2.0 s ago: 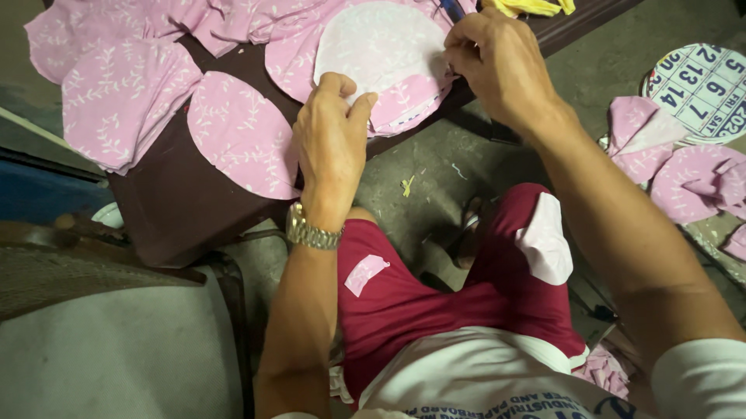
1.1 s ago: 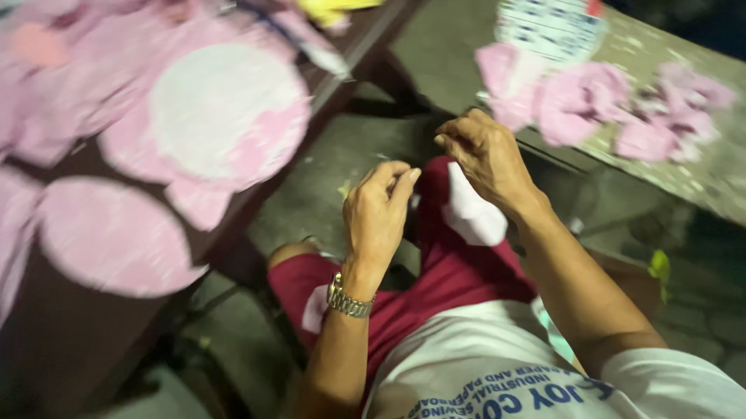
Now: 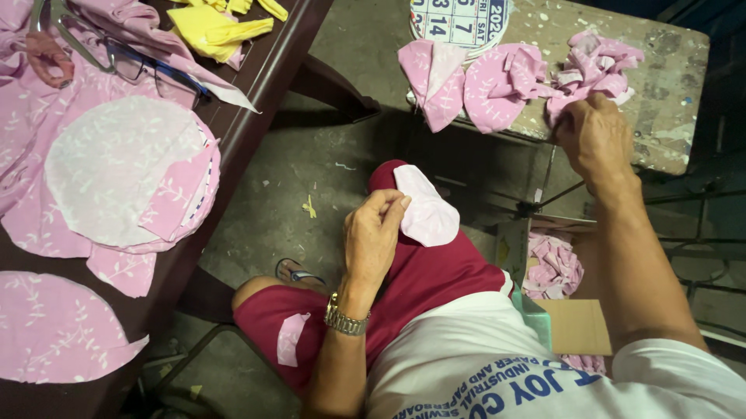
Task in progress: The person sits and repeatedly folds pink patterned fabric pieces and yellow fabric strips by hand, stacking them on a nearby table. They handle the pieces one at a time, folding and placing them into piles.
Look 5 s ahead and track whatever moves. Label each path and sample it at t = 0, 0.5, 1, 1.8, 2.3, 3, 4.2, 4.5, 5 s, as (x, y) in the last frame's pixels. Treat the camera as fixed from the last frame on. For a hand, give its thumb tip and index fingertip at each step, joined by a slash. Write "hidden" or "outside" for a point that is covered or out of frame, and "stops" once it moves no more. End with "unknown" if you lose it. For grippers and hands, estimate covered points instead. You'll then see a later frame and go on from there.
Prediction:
pink patterned fabric scrap: (564, 107) (538, 81) (366, 151) (321, 184) (307, 189) (315, 193) (310, 204) (308, 205) (312, 201)
pink patterned fabric scrap: hidden hidden hidden (304, 193) (307, 193) (310, 196) (313, 216) stops
left hand: (405, 198)/(401, 197) (422, 190)/(417, 176) (373, 182)/(362, 163) (311, 200)/(311, 192) (316, 217)/(309, 206) (316, 218)/(310, 212) (309, 229)/(296, 226) (314, 227)/(297, 223) (316, 230)/(302, 223)
right hand: (561, 128)/(566, 114) (547, 89)/(546, 84) (386, 173)/(381, 156) (336, 189)/(342, 187) (335, 207)/(326, 197) (341, 204)/(333, 201) (344, 213)/(333, 206) (346, 214)/(332, 206) (341, 208)/(334, 202)

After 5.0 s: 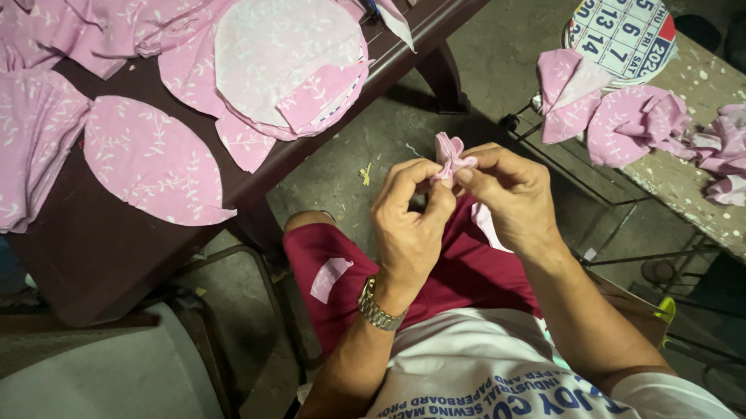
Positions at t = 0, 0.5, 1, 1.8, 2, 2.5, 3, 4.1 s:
pink patterned fabric scrap: (451, 156) (456, 145) (379, 125) (337, 17) (331, 27) (330, 34) (344, 46) (344, 46)
pink patterned fabric scrap: (444, 170) (392, 183) (356, 161) hidden hidden hidden (292, 35) (297, 13)
left hand: (443, 183)/(437, 171) (379, 160)/(390, 149) (371, 121)/(383, 130) outside/(299, 8) (315, 7)/(293, 20) (316, 13)/(299, 24) (316, 11)/outside (288, 12)/(260, 4)
right hand: (465, 175)/(460, 167) (474, 151)/(471, 147) (403, 145)/(398, 111) (355, 20)/(367, 21) (348, 32)/(359, 32) (347, 39)/(357, 40) (351, 25)/(359, 29) (321, 5)/(334, 4)

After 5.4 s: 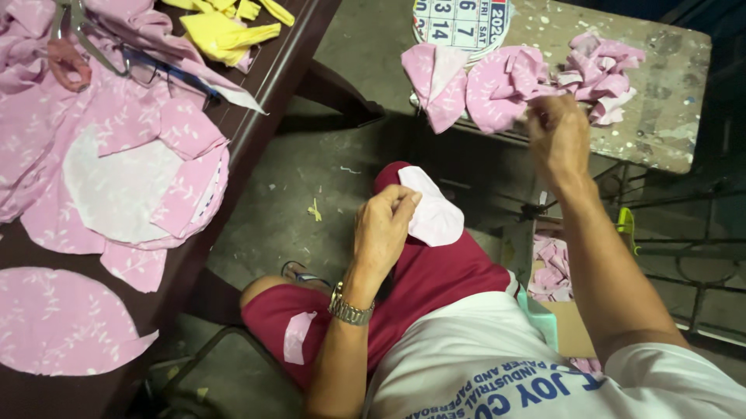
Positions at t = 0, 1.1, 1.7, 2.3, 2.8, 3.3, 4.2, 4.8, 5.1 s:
pink patterned fabric scrap: hidden (512, 82) (399, 179) (400, 187) (405, 176) (358, 182) (347, 202) (256, 244) (139, 253)
pink patterned fabric scrap: hidden hidden (529, 86) (521, 80) (463, 127) (384, 179) (378, 194) (283, 225) (145, 236)
left hand: (416, 194)/(414, 197) (413, 175)/(430, 180) (393, 167)/(405, 163) (394, 176)/(405, 171) (401, 166)/(409, 159) (379, 175)/(373, 169) (375, 195)/(373, 175) (293, 231)/(287, 215) (162, 238)/(169, 235)
right hand: (530, 112)/(532, 105) (508, 72)/(500, 73) (484, 118)/(471, 99) (523, 75)/(533, 66) (466, 114)/(462, 104) (392, 178)/(386, 150) (386, 183)/(379, 179) (326, 207)/(316, 201) (194, 193)/(194, 188)

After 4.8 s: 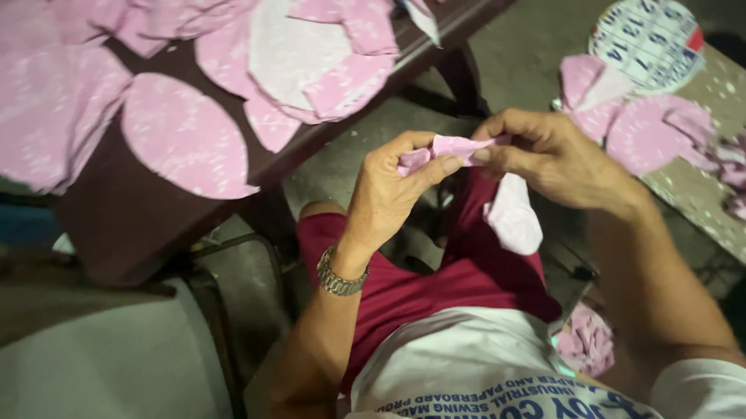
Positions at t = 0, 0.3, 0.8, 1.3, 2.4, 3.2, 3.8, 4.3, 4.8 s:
pink patterned fabric scrap: (413, 161) (325, 121) (273, 79) (225, 40) (317, 187) (345, 259) (345, 240) (275, 122) (254, 74)
pink patterned fabric scrap: (462, 149) (370, 98) (260, 28) (257, 24) hidden hidden hidden hidden hidden
small pink fabric strip: (340, 272) (340, 272) (340, 272) (340, 272) (340, 272) (350, 257) (350, 239) (281, 122) (258, 77)
left hand: (453, 163)/(452, 148) (350, 117)/(348, 119) (246, 33)/(235, 59) (244, 40)/(240, 47) (319, 192)/(287, 147) (341, 264)/(326, 260) (332, 258)/(330, 251) (255, 138)/(258, 130) (252, 93)/(248, 100)
right hand: (484, 157)/(473, 151) (398, 90)/(393, 88) (272, 3)/(277, 3) outside (315, 167)/(313, 165) (348, 256)/(346, 243) (350, 231)/(350, 222) (270, 88)/(281, 91) (241, 40)/(229, 40)

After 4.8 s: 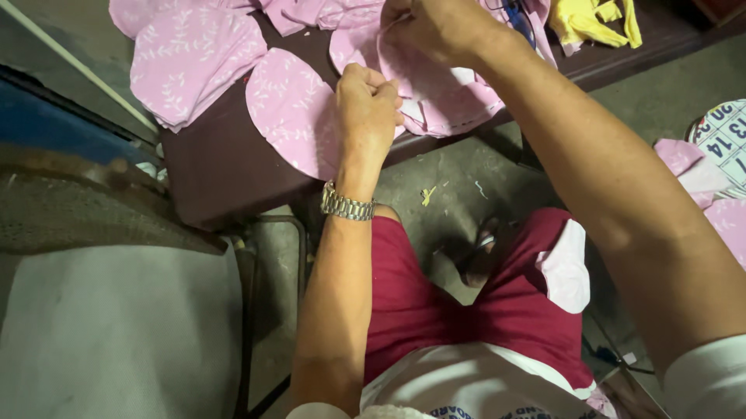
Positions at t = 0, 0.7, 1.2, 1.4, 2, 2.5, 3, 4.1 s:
pink patterned fabric scrap: hidden hidden outside outside outside outside (727, 224) (550, 196)
pink patterned fabric scrap: hidden hidden hidden hidden outside outside (685, 224) (535, 192)
left hand: (393, 80)/(386, 85) (420, 99)/(413, 99) (570, 172)/(560, 170) (632, 211)/(621, 209) (688, 268)/(672, 267) (683, 266)/(665, 264) (710, 233)/(705, 223) (541, 201)/(538, 191)
right hand: (401, 30)/(389, 27) (443, 65)/(443, 55) (581, 165)/(585, 155) (643, 204)/(641, 197) outside outside (706, 246)/(699, 225) (558, 203)/(553, 190)

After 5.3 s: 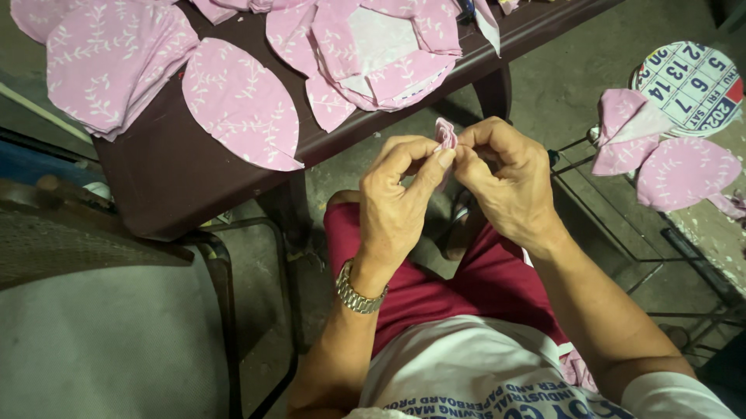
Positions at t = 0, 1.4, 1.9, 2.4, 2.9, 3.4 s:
pink patterned fabric scrap: (445, 134) (400, 114) (329, 51) (331, 39) stops
pink patterned fabric scrap: (444, 137) (395, 167) (360, 162) (362, 117) (374, 68) (370, 92)
left hand: (446, 157)/(441, 150) (379, 146)/(387, 126) (345, 154)/(340, 129) (352, 111)/(346, 93) (356, 57)/(348, 63) (346, 85)/(332, 89)
right hand: (459, 152)/(463, 152) (397, 94)/(404, 78) (319, 27)/(324, 22) (370, 104)/(366, 105) (388, 48)/(386, 49) (383, 82)/(386, 75)

